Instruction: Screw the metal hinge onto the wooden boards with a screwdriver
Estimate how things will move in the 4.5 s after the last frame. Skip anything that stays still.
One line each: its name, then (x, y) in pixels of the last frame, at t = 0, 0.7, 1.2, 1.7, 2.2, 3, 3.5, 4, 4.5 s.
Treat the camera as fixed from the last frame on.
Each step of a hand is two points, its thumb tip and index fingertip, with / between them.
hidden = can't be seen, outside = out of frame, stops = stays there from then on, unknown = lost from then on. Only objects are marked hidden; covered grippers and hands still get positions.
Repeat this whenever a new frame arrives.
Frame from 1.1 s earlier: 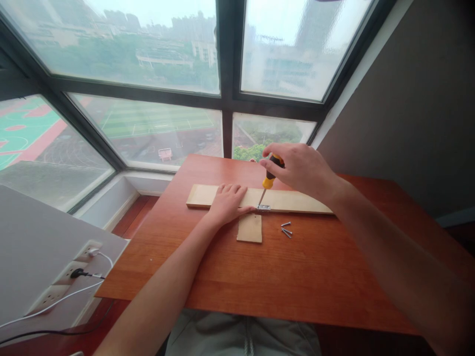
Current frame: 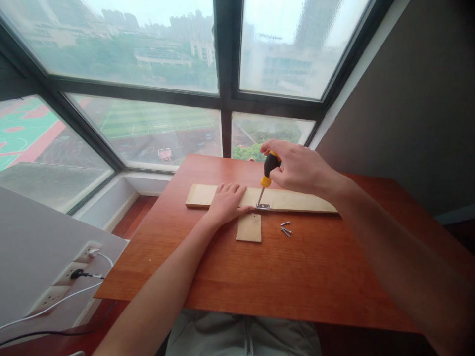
yellow and black screwdriver: (266, 181) (268, 181) (268, 182) (269, 182) (267, 180) (284, 193) (282, 204) (283, 198) (286, 194)
left hand: (253, 208)/(247, 189) (253, 207)/(247, 189) (253, 208)/(247, 189) (253, 207)/(247, 189) (253, 208)/(247, 189) (253, 207)/(247, 190) (252, 205)/(247, 190) (253, 208)/(247, 190) (265, 205)/(260, 206)
right hand: (275, 169)/(262, 154) (269, 163)/(263, 158) (273, 166)/(264, 154) (275, 166)/(266, 154) (273, 168)/(268, 154) (260, 190)/(264, 194) (256, 205)/(260, 206) (263, 198)/(266, 200) (265, 193)/(267, 195)

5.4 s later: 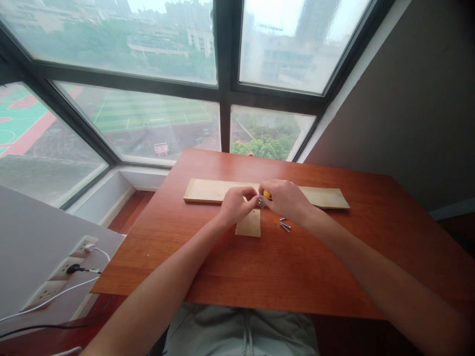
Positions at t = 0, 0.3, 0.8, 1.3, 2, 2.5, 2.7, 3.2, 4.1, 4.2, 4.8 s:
yellow and black screwdriver: (284, 198) (284, 197) (284, 198) (285, 197) (285, 197) (285, 197) (286, 196) (286, 199) (312, 221) (313, 222) (342, 211)
metal hinge: (261, 202) (263, 201) (264, 202) (265, 201) (263, 201) (263, 203) (264, 201) (263, 202) (268, 215) (269, 219) (268, 221)
silver screw: hidden (264, 202) (266, 203) (266, 203) (265, 201) (265, 199) (265, 199) (274, 208) (291, 225) stops
left hand: (258, 197)/(258, 203) (259, 198)/(259, 203) (263, 199)/(261, 205) (263, 199)/(260, 203) (266, 198)/(262, 203) (262, 199)/(262, 203) (259, 198)/(259, 203) (260, 201)/(260, 205) (267, 213)/(267, 217) (267, 215)/(266, 219) (255, 200)/(257, 188)
right hand: (263, 197)/(262, 198) (264, 197)/(261, 198) (265, 199)/(262, 200) (268, 196)/(264, 196) (264, 196)/(264, 198) (266, 198)/(262, 197) (266, 195)/(263, 191) (265, 201)/(263, 200) (294, 222)/(290, 222) (296, 222)/(291, 221) (336, 179)/(332, 170)

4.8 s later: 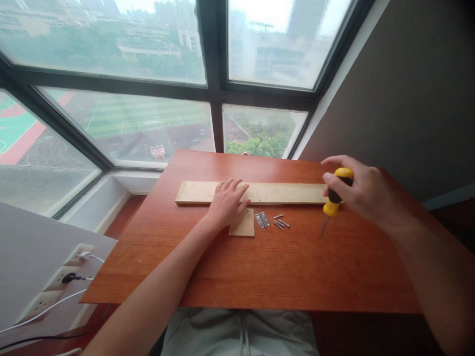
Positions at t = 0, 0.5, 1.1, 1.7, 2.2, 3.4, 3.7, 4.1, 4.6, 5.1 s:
yellow and black screwdriver: (332, 207) (296, 194) (300, 201) (298, 202) (297, 202) (297, 203) (300, 203) (298, 203) (289, 203) (246, 198)
long wooden board: (257, 194) (254, 190) (217, 178) (208, 179) stops
metal hinge: (262, 220) (262, 220) (262, 220) (262, 220) (262, 220) (262, 220) (262, 220) (262, 220) (208, 201) hidden
left hand: (248, 199)/(250, 187) (242, 196)/(240, 186) (208, 183)/(206, 173) (238, 206)/(242, 194) (285, 226)/(291, 221) (273, 232)/(281, 217) (302, 252)/(299, 224) (266, 230)/(259, 206) (238, 220)/(231, 198) (230, 214)/(224, 197)
right hand: (325, 175)/(321, 166) (313, 197)/(305, 189) (300, 205)/(295, 203) (296, 205)/(292, 204) (297, 205)/(293, 205) (294, 207)/(294, 209) (298, 206)/(295, 204) (296, 206)/(293, 206) (287, 202)/(282, 205) (242, 201)/(242, 200)

